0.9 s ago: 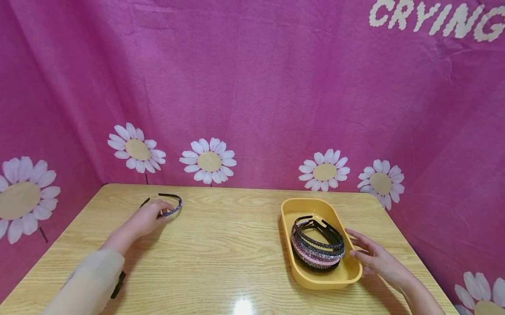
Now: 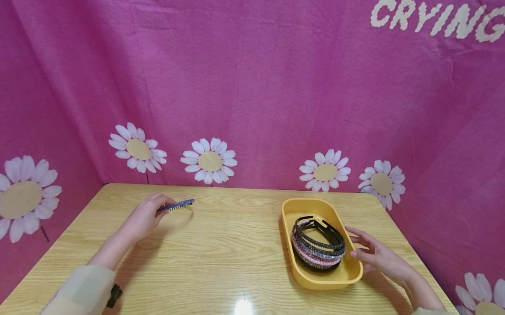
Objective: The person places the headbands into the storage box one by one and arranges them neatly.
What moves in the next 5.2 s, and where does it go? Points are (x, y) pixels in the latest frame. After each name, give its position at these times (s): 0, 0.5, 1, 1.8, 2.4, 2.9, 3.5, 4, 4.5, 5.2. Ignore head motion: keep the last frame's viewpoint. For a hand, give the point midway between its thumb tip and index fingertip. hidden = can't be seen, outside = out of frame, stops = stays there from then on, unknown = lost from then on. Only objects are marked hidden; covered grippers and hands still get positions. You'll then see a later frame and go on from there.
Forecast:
blue rhinestone headband: (176, 206) (186, 199) (209, 195) (256, 193) (294, 201) (312, 210) (326, 223) (326, 234) (327, 238) (327, 243)
left hand: (179, 205) (187, 200) (207, 197) (247, 195) (280, 200) (299, 208) (314, 220) (317, 228) (320, 232) (322, 236)

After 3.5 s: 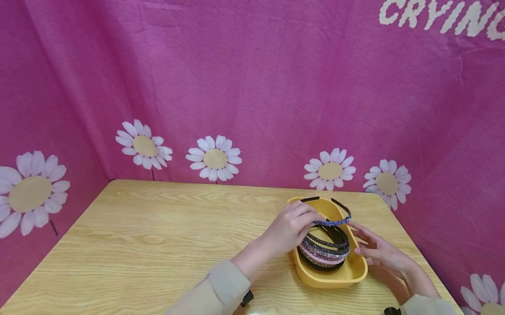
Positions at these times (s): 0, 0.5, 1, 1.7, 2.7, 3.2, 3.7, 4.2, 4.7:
blue rhinestone headband: (331, 222) (331, 233) (332, 237) (331, 242) stops
left hand: (319, 218) (322, 227) (324, 231) (327, 235) stops

